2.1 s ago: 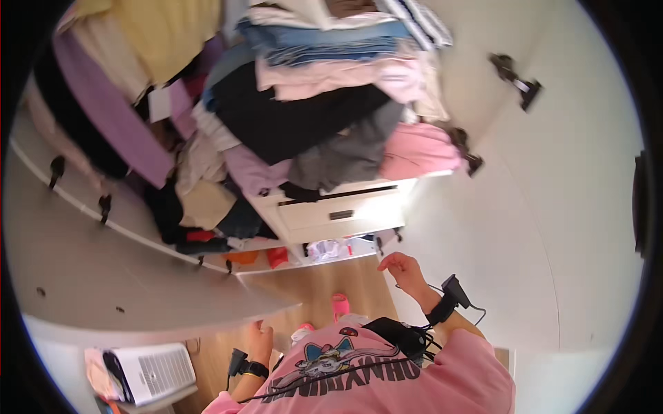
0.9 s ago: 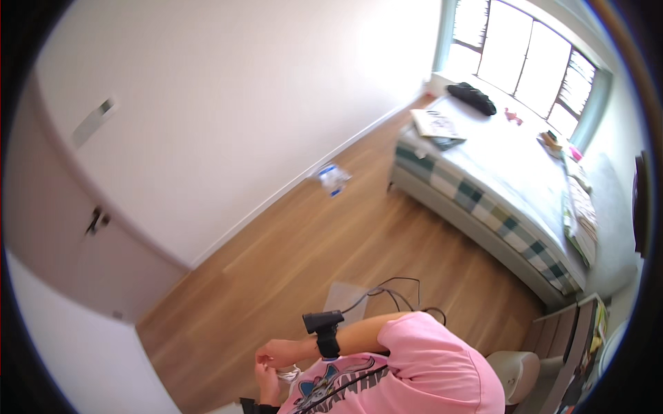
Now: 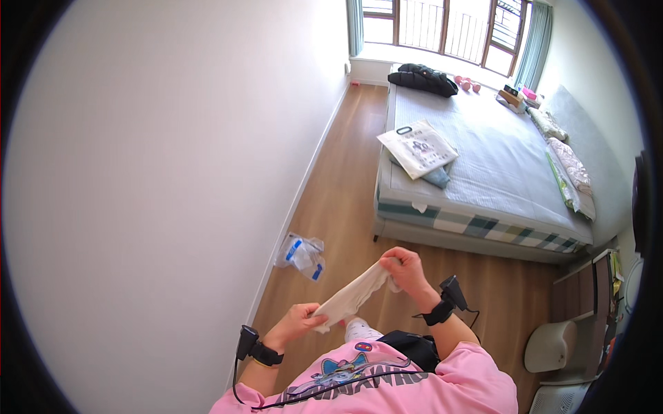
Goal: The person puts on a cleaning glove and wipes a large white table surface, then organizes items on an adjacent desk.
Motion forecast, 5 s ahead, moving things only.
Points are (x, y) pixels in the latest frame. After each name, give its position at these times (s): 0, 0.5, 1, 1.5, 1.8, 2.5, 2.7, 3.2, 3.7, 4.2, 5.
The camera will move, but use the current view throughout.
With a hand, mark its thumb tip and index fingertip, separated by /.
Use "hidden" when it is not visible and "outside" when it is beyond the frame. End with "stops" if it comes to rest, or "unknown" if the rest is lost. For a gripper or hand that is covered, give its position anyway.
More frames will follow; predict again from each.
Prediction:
white sock: (354, 294) (348, 128) (342, 89) (359, 65) (362, 56) (376, 38) (378, 37) (385, 32) (384, 31) (384, 30) (390, 35)
left hand: (327, 317)/(327, 319) (299, 155)/(304, 157) (329, 82)/(339, 82) (354, 64)/(356, 69) (362, 55)/(363, 57) (376, 40)/(376, 42) (379, 38)/(379, 40) (387, 31)/(387, 34) stops
right hand: (377, 263)/(379, 262) (352, 115)/(347, 119) (366, 89)/(369, 86) (360, 66)/(361, 62) (361, 57)/(364, 57) (375, 37)/(374, 34) (379, 38)/(378, 35) (387, 33)/(386, 32) (385, 32)/(384, 32) (381, 32)/(380, 32) (387, 39)/(388, 40)

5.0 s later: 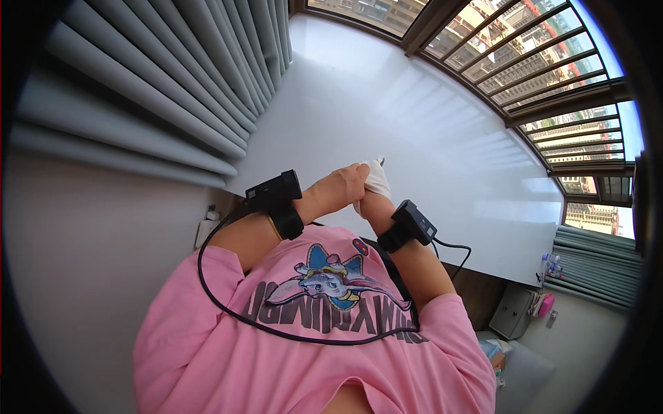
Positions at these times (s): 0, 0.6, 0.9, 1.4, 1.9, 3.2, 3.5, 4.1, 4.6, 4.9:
white sock: (376, 177) (391, 138) (397, 134) (396, 132) (389, 126) (365, 138) (371, 133) (357, 130) (358, 185) (351, 204)
left hand: (360, 186)/(359, 183) (402, 224)/(398, 200) (400, 218)/(398, 202) (391, 212)/(391, 207) (386, 178)/(390, 159) (386, 177)/(381, 179) (383, 192)/(382, 194) (380, 187)/(380, 182) (341, 150)/(343, 136) (314, 151)/(306, 162)
right hand: (354, 185)/(357, 189) (375, 128)/(365, 119) (389, 110)/(386, 98) (388, 109)/(385, 97) (381, 122)/(378, 113) (357, 128)/(355, 120) (365, 124)/(359, 109) (343, 144)/(333, 126) (338, 183)/(323, 178) (328, 208)/(313, 188)

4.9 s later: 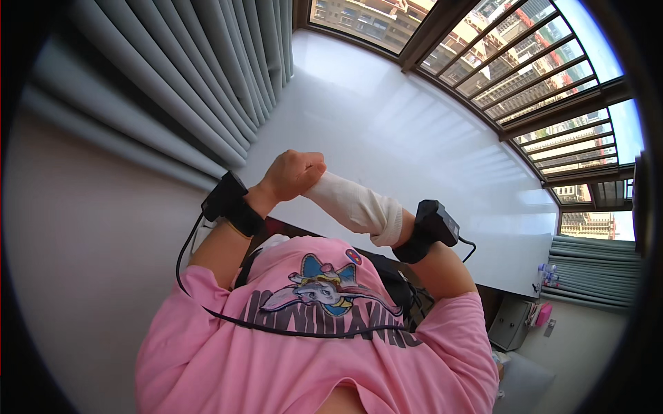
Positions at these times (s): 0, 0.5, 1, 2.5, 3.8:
white sock: (352, 205) (352, 193) (281, 150) (359, 182) hidden
left hand: (318, 153)/(308, 165) (245, 111)/(244, 122) (241, 116)/(239, 129) (355, 201)/(350, 196) (363, 159)/(355, 166)
right hand: (330, 208)/(315, 189) (388, 228)/(375, 207) (409, 183)/(424, 202) (354, 190)/(352, 176) (356, 204)/(350, 187)

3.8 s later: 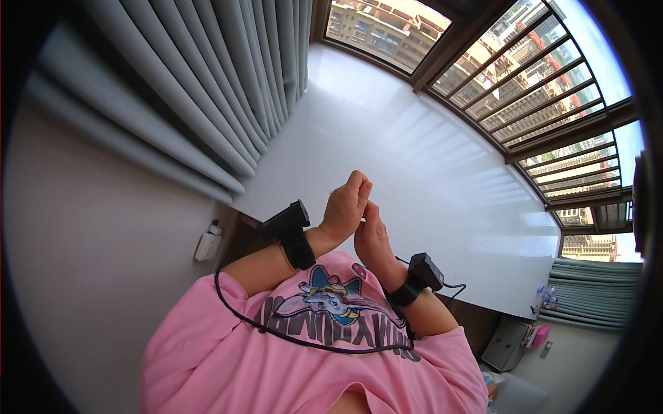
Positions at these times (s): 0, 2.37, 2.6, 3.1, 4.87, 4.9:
white sock: hidden (392, 169) (371, 166) (370, 182) (406, 204) (406, 198)
left hand: (373, 184)/(365, 190) (402, 213)/(396, 202) (366, 200)/(366, 180) (359, 196)/(362, 197) (291, 135)/(295, 126) (290, 133)/(293, 123)
right hand: (363, 225)/(358, 209) (375, 159)/(373, 148) (361, 163)/(360, 151) (362, 172)/(363, 157) (410, 187)/(414, 186) (408, 180)/(412, 179)

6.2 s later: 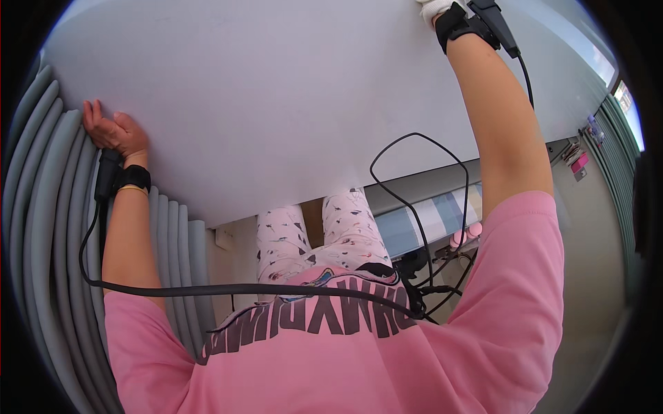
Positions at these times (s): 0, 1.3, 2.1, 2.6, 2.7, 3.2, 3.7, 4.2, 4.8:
white sock: (433, 8) (468, 14) hidden hidden hidden (476, 89) (444, 80) (391, 132) (430, 80)
left hand: (116, 111)/(99, 99) (114, 33)/(97, 14) (146, 27)/(127, 11) (130, 36)/(114, 19) (122, 42)/(106, 25) (100, 33)/(90, 17) (199, 17)/outside (347, 31)/(353, 5) (333, 36)/(342, 9)

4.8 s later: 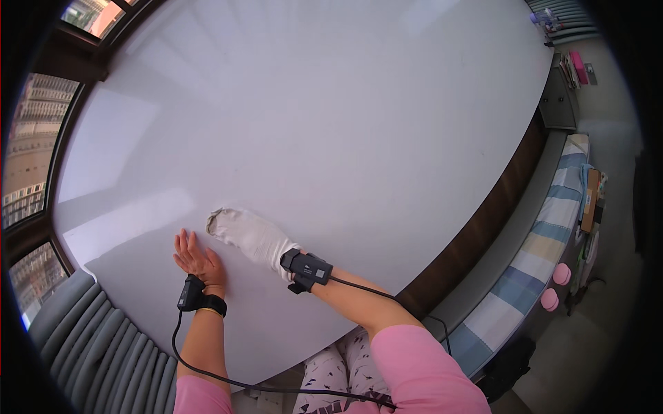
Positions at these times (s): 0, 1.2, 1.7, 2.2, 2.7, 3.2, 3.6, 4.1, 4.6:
white sock: (254, 237) (336, 66) (293, 51) (147, 63) outside outside outside (152, 78) (314, 7)
left hand: (199, 251)/(185, 234) (215, 265)/(200, 248) (182, 166)/(159, 156) (189, 177)/(165, 163) (184, 181)/(161, 168) (190, 179)/(168, 167) (190, 181)/(166, 167) unknown
right hand: (232, 227)/(221, 220) (325, 46)/(326, 35) (279, 20)/(282, 10) (131, 64)/(124, 65) outside outside outside (138, 78)/(127, 75) outside

